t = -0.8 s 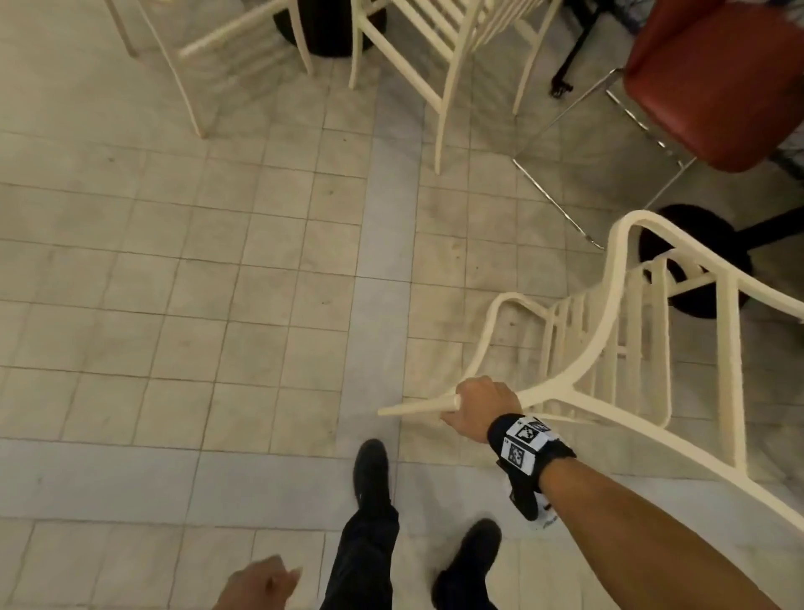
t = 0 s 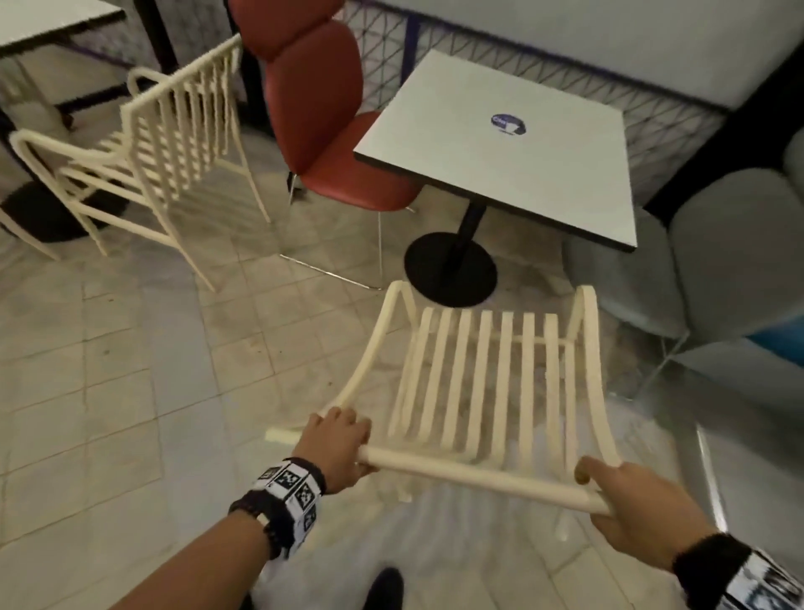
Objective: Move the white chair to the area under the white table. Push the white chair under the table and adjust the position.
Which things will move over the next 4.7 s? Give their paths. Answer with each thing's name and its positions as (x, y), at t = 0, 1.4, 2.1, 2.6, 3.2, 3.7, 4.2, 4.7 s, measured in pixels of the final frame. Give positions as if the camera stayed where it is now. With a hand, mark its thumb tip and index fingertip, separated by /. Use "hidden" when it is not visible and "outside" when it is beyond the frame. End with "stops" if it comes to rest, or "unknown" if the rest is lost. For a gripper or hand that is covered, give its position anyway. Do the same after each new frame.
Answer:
white slatted armchair: (484, 396) (448, 407) (468, 339) (451, 317) (456, 269) (467, 233) (476, 231) (473, 248)
left hand: (377, 465)/(361, 443) (293, 407)/(266, 416) (370, 344)/(318, 324) (381, 370)/(374, 355) (381, 300)/(385, 291) (405, 256)/(405, 252) (413, 250)/(406, 248) (402, 273)/(393, 272)
right hand: (585, 514)/(574, 484) (567, 535)/(564, 545) (570, 392)/(576, 406) (541, 419)/(528, 411) (526, 359)/(517, 359) (547, 301)/(534, 298) (543, 292)/(539, 291) (544, 321)/(545, 318)

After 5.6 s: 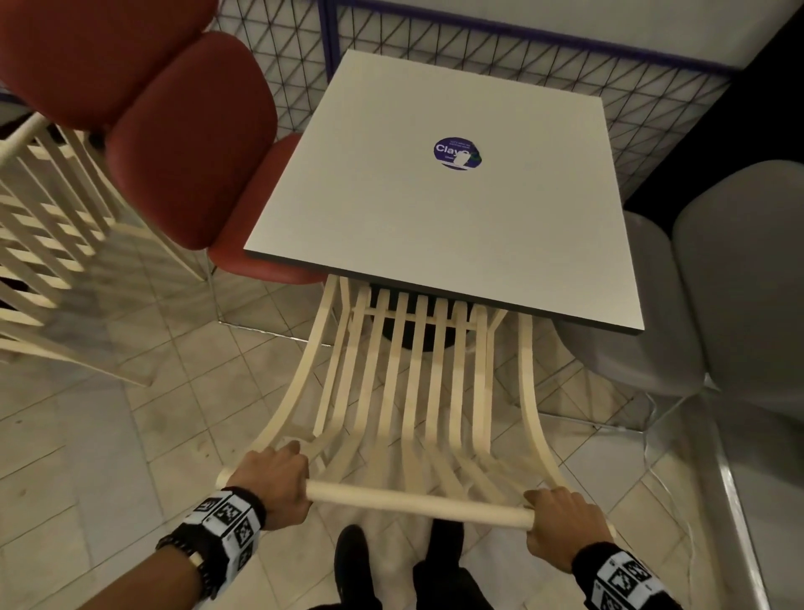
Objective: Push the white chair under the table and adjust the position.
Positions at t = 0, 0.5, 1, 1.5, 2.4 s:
white slatted armchair: (408, 409) (415, 388) (428, 369) (422, 373) (419, 378)
left hand: (309, 496)/(301, 484) (325, 464)/(316, 455) (334, 414)/(324, 408) (326, 422)/(315, 409) (335, 456)/(329, 398)
right hand: (528, 528)/(527, 516) (539, 496)/(535, 481) (532, 453)/(532, 436) (523, 461)/(527, 445) (509, 499)/(535, 440)

